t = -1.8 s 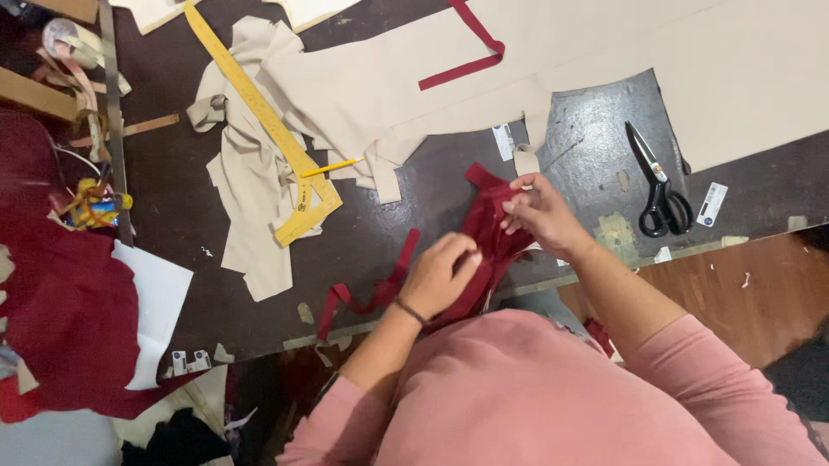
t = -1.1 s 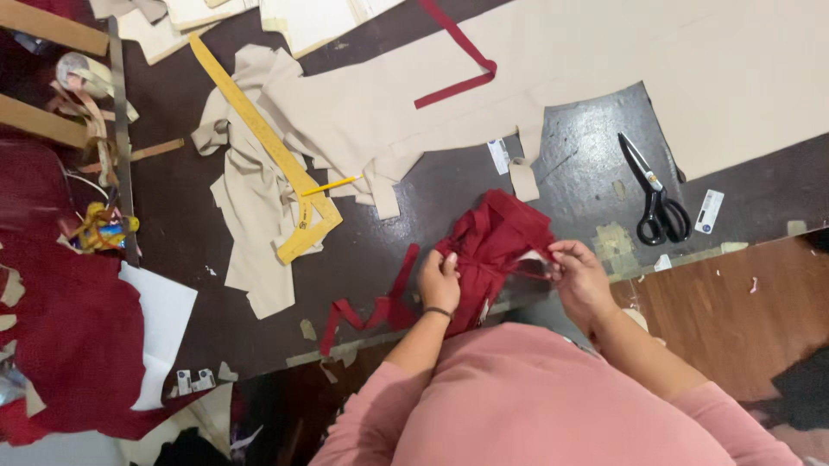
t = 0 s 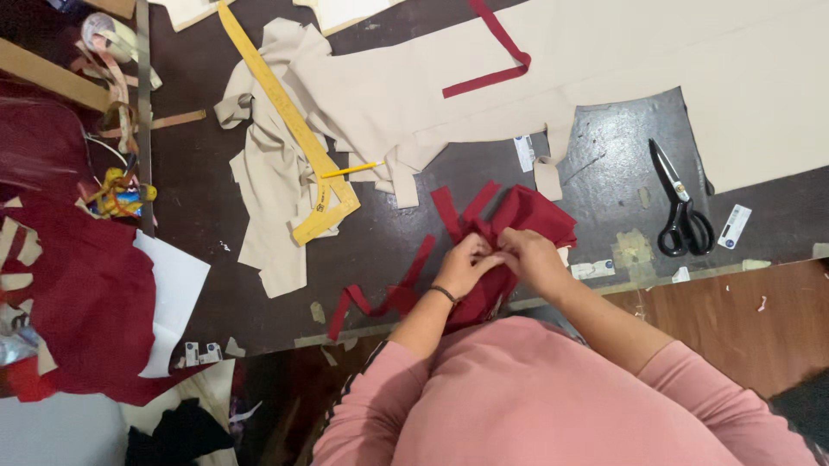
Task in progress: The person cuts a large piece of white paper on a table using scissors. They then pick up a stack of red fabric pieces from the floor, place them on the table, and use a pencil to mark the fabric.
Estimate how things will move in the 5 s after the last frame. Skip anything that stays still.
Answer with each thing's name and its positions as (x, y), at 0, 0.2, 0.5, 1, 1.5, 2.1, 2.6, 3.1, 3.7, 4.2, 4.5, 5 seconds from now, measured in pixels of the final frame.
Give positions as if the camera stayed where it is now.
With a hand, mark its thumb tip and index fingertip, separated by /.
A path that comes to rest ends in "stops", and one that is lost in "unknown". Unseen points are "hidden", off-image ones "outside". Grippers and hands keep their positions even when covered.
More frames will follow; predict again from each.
red fabric bundle: (505, 249) (505, 247) (508, 245) (509, 243) (504, 243) (495, 242) (482, 222) (483, 225) (450, 243) (443, 245) (446, 247) (447, 251)
yellow pencil: (350, 170) (350, 170) (350, 170) (350, 170) (350, 170) (357, 168) (495, 258) (538, 238) (516, 364) (506, 370) (506, 363) (520, 361)
left hand: (495, 257)/(488, 244) (491, 262)/(483, 247) (488, 261)/(479, 251) (497, 263)/(494, 257) (485, 275)/(474, 277) (352, 180)/(354, 171) (492, 262)/(482, 254) (505, 219)/(478, 204) (455, 275)/(424, 228) (446, 284)/(422, 236) (452, 282)/(415, 227) (453, 286)/(416, 232)
right hand: (494, 257)/(502, 246) (503, 253)/(510, 240) (498, 264)/(496, 255) (498, 253)/(496, 254) (509, 250)/(505, 240) (515, 258)/(512, 241) (504, 252)/(496, 239) (516, 226)/(523, 203) (492, 308)/(496, 299) (483, 310)/(484, 310) (477, 317)/(475, 307) (492, 316)/(491, 309)

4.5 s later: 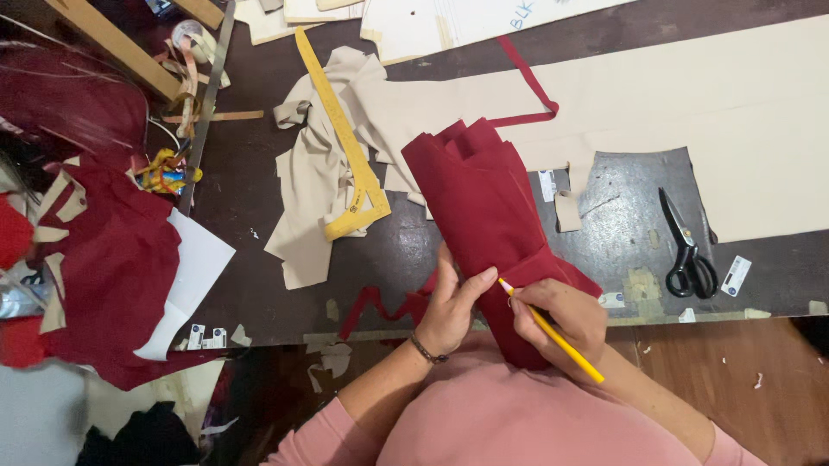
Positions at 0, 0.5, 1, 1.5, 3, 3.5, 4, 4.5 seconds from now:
red fabric bundle: (490, 241) (489, 246) (489, 248) (486, 251) (482, 247) (479, 246) (536, 258) (764, 375)
yellow pencil: (552, 331) (561, 338) (569, 345) (594, 334) (573, 328) (579, 324) (647, 329) outside
left hand: (494, 270)/(463, 221) (493, 276)/(461, 228) (487, 276)/(459, 233) (478, 276)/(450, 234) (475, 274)/(452, 233) (476, 273)/(456, 233) (513, 272)/(504, 229) (693, 362)/(682, 335)
right hand: (513, 307)/(512, 297) (524, 312)/(525, 304) (529, 318)/(529, 309) (556, 300)/(560, 284) (533, 297)/(534, 289) (536, 295)/(536, 289) (577, 309)/(597, 283) (761, 430)/(757, 417)

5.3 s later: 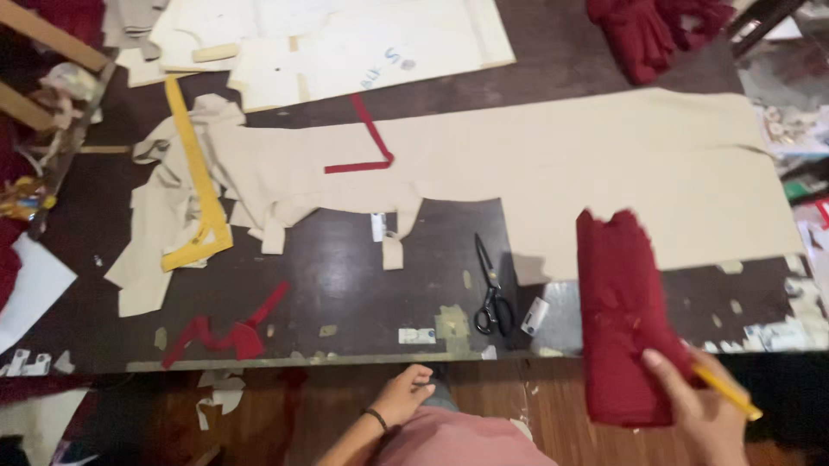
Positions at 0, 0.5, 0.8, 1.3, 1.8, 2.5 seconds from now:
red fabric bundle: (627, 321) (569, 24) hidden hidden hidden (547, 15)
yellow pencil: (725, 390) (615, 82) (415, 185) (409, 178) (419, 169) (523, 294)
yellow L-shaped ruler: (199, 179) (199, 179) (198, 173) (201, 174) (187, 62) (246, 69)
red fabric strip: (386, 158) (386, 158) (386, 158) (397, 167) (408, 158) (390, 96)
left hand: (432, 389)/(431, 375) (355, 250)/(362, 243) (263, 234)/(251, 216) (229, 233)/(210, 231) (200, 74)/(170, 77) (359, 218)/(346, 196)
right hand: (651, 358)/(666, 350) (605, 76)/(596, 112) (410, 186)/(417, 176) (407, 179)/(405, 171) (416, 164)/(416, 158) (508, 284)/(526, 282)

